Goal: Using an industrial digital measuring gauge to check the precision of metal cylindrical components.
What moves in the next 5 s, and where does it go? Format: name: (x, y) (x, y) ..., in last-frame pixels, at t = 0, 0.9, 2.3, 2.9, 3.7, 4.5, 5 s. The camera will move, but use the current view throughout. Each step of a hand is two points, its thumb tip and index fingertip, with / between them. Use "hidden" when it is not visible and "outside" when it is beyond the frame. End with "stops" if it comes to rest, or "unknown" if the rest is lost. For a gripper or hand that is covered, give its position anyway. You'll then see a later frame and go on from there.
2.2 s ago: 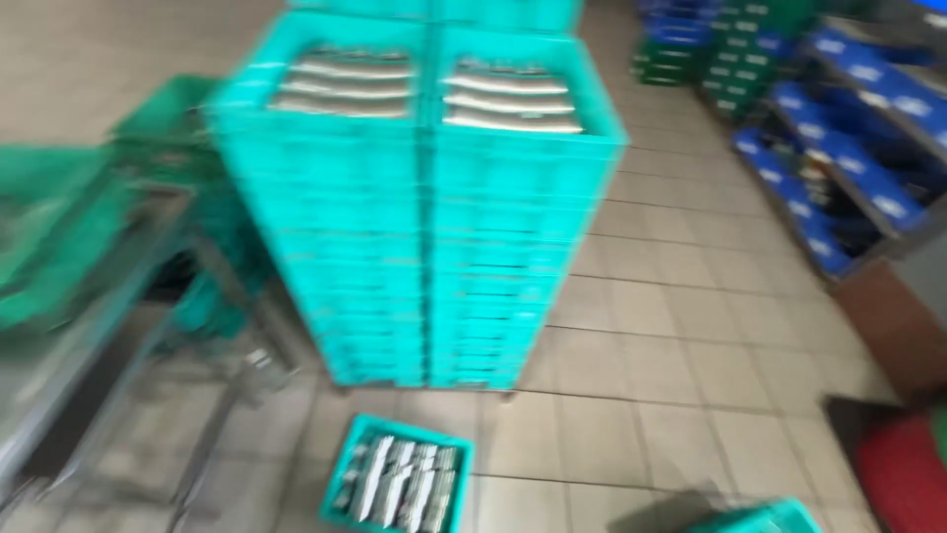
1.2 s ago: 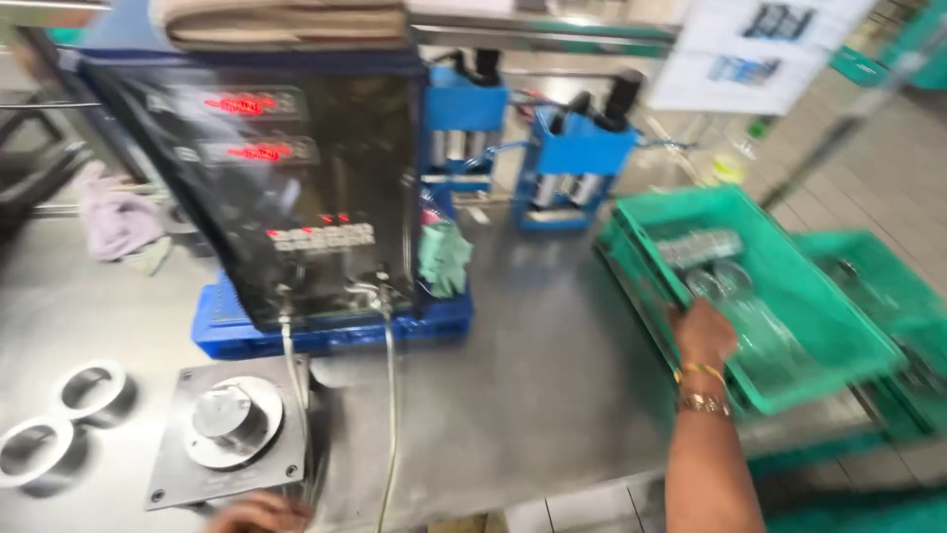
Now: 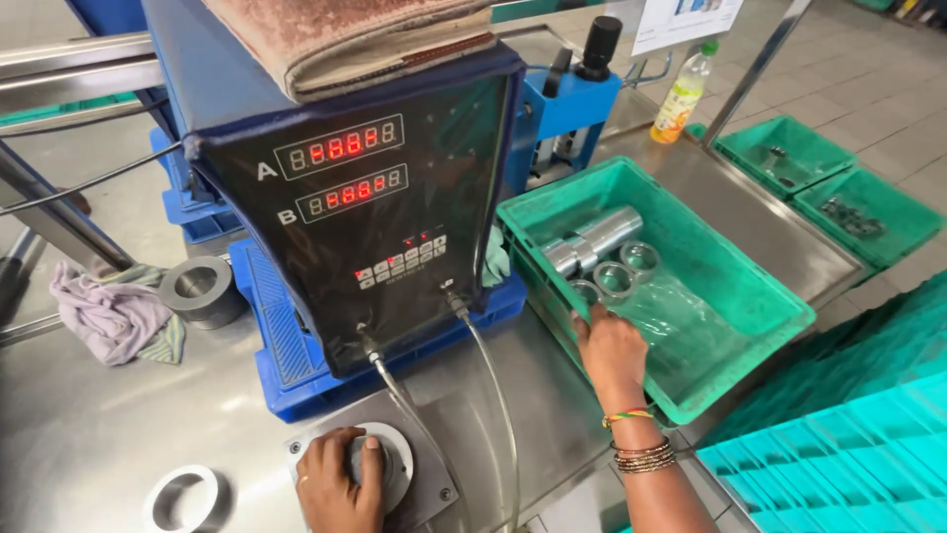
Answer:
machined steel ring: (584, 295) (579, 302) (352, 470) (339, 467) (340, 471) (368, 454) (375, 447)
left hand: (372, 444)/(359, 435) (353, 447)/(339, 441) (266, 467)/(300, 437) (267, 468)/(306, 436) (399, 468)/(314, 425) (419, 476)/(356, 409) (418, 463)/(363, 404)
right hand: (582, 319)/(602, 321) (589, 337)/(557, 294) (355, 512)/(316, 437) (351, 503)/(314, 433) (543, 266)/(545, 259) (587, 293)/(619, 262) (589, 293)/(620, 260)

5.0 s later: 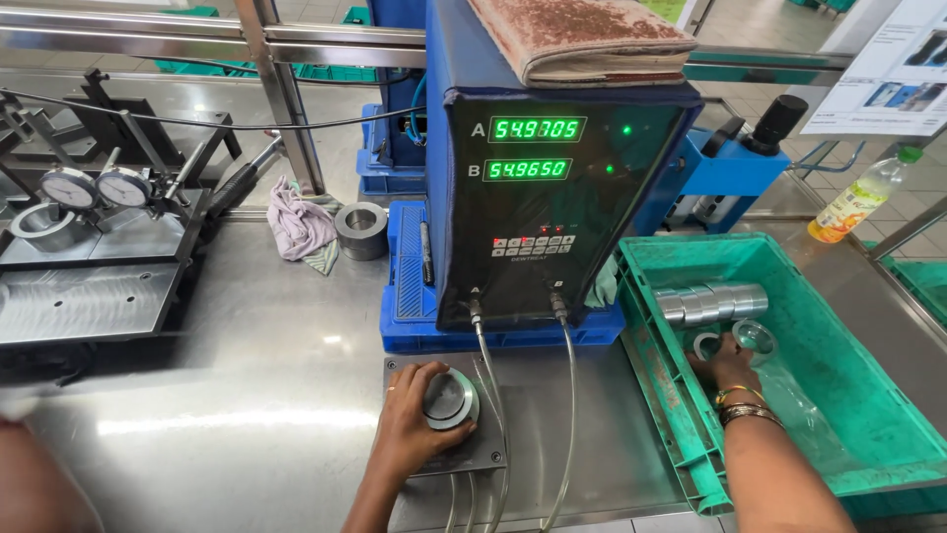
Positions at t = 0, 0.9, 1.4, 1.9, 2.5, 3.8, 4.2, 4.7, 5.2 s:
machined steel ring: (447, 397) (173, 465) (173, 445) stops
machined steel ring: (709, 348) (413, 423) (444, 418) (463, 404) (460, 396) (348, 383) (234, 480) (195, 451) (195, 451)
machined steel ring: (752, 339) (752, 339) (752, 339) (752, 339) (738, 337) (552, 354) (406, 420) (421, 411) (452, 406)
left hand: (473, 433)/(445, 363) (258, 438)/(221, 424) (451, 407)/(420, 372) (466, 450)/(451, 379) (473, 438)/(435, 365) (397, 399)/(358, 412) (285, 470)/(246, 476) (342, 392)/(309, 382) (456, 440)/(441, 371)
right hand: (683, 356)/(729, 334) (440, 431)/(447, 355) (513, 395)/(513, 339) (705, 351)/(736, 335) (702, 346)/(750, 330) (556, 363)/(583, 298) (417, 455)/(406, 385) (441, 441)/(431, 370) (671, 332)/(660, 302)

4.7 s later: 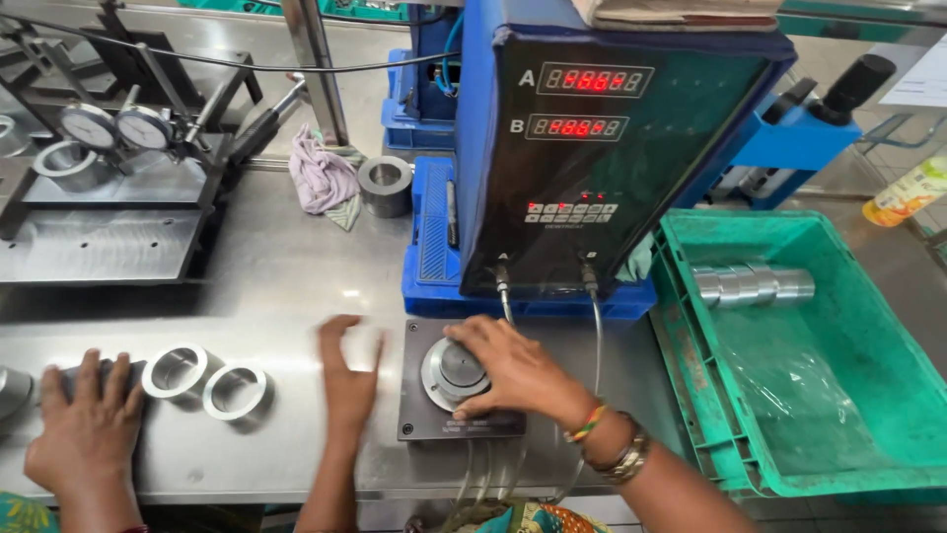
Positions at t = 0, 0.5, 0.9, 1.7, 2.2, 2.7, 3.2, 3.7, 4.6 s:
machined steel ring: (463, 366) (493, 364) (488, 370) (478, 366) (347, 337) (317, 390) (286, 370) stops
machined steel ring: (707, 287) (722, 299) (724, 302) (775, 272) (474, 365) (467, 366) (477, 368) (481, 375) (483, 355)
machined steel ring: (728, 286) (728, 286) (728, 286) (728, 286) (728, 286) (728, 286) (728, 286) (699, 300) (644, 326)
left hand: (377, 346)/(346, 334) (485, 402)/(474, 334) (490, 409)/(468, 344) (493, 405)/(465, 334) (401, 352)/(359, 328) (356, 394)/(318, 389) (366, 359)/(337, 340) (492, 407)/(473, 339) (505, 395)/(476, 327)
right hand: (472, 401)/(465, 332) (710, 317)/(701, 285) (692, 322)/(694, 281) (739, 284)/(784, 257) (451, 398)/(473, 331) (449, 397)/(470, 331) (742, 321)/(738, 288) (716, 311)/(712, 286) (628, 349)/(659, 296)

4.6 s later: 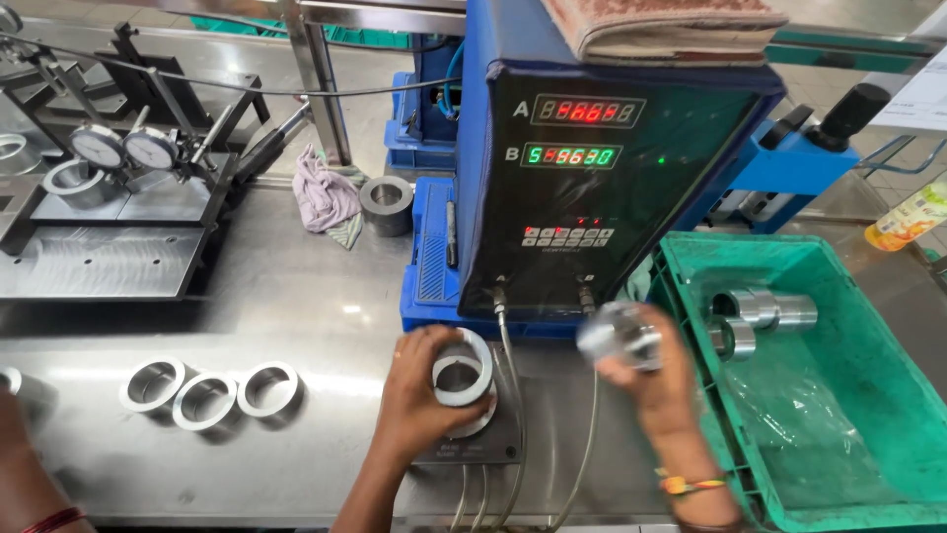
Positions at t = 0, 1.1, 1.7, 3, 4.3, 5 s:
machined steel ring: (460, 369) (305, 412) (248, 353) stops
machined steel ring: (621, 339) (450, 386) (456, 381) (433, 320) (280, 416) (228, 384)
machined steel ring: (734, 339) (734, 339) (734, 339) (717, 335) (412, 388) (382, 415)
left hand: (485, 408)/(455, 339) (344, 422)/(300, 390) (494, 423)/(448, 349) (437, 343)/(433, 284) (320, 424)/(279, 432) (456, 402)/(408, 351)
right hand: (608, 361)/(640, 306) (429, 423)/(447, 357) (726, 300)/(740, 295) (724, 313)/(722, 319) (416, 409)/(442, 398) (721, 271)/(730, 272)

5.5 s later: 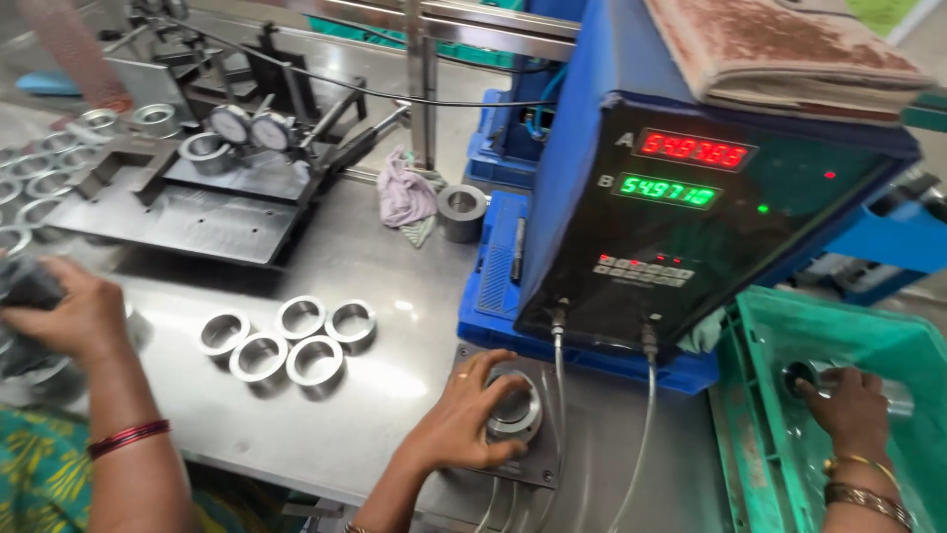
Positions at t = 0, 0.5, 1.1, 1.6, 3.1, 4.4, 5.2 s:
machined steel ring: (511, 404) (535, 395) (481, 340) (376, 397) (396, 354) stops
machined steel ring: (806, 381) (827, 394) (670, 352) (510, 398) (541, 413) (375, 394) (361, 394)
machined steel ring: (848, 377) (848, 377) (848, 377) (848, 377) (851, 387) (544, 396) (545, 415)
left hand: (516, 452)/(539, 401) (538, 451)/(543, 375) (512, 383)/(474, 376) (406, 408)/(369, 419) (535, 464)/(541, 391) (403, 407)/(367, 410) (572, 446)/(536, 383)
right hand: (801, 385)/(833, 376) (821, 388)/(838, 396) (663, 378)/(675, 344) (491, 428)/(515, 404) (827, 396)/(870, 387) (524, 417)/(549, 403) (747, 342)/(750, 349)

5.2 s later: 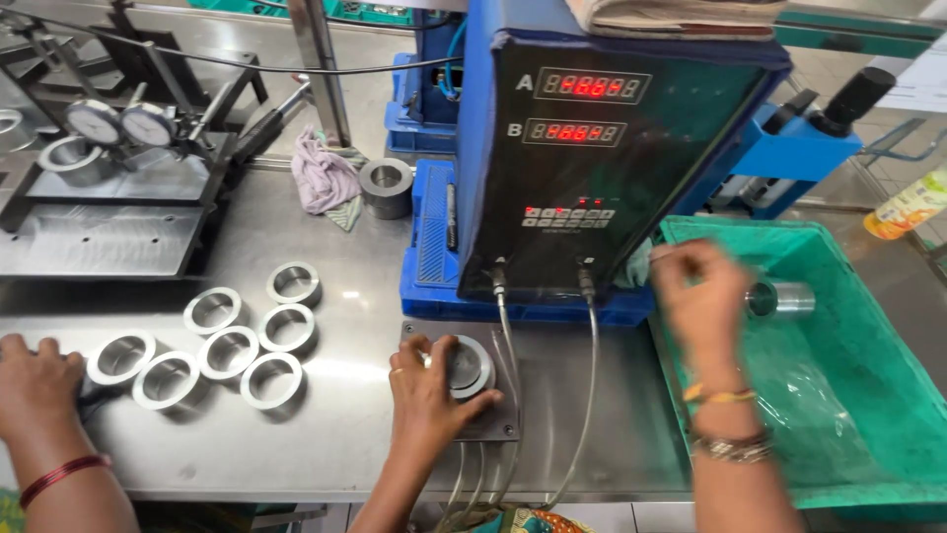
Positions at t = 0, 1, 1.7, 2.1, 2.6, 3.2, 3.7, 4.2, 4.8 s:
machined steel ring: (463, 367) (461, 369) (343, 356) (327, 379) (293, 325) (300, 333) stops
machined steel ring: (772, 299) (770, 303) (769, 309) (765, 325) (734, 291) (440, 370) (455, 373) (475, 351) (472, 338)
machined steel ring: (802, 299) (802, 299) (802, 299) (802, 299) (802, 299) (802, 299) (802, 299) (785, 277) (775, 290)
left hand: (497, 391)/(455, 339) (488, 409)/(464, 332) (386, 366)/(345, 339) (366, 390)/(326, 361) (335, 321)/(292, 303) (397, 360)/(385, 347) (484, 403)/(438, 337) (492, 391)/(460, 323) (487, 373)/(463, 320)
right hand: (639, 263)/(642, 268) (754, 304)/(805, 295) (761, 316)/(818, 318) (760, 330)/(793, 326) (766, 272)/(752, 257) (424, 397)/(445, 376) (748, 267)/(769, 273) (762, 292)/(812, 280) (752, 285)/(773, 296)

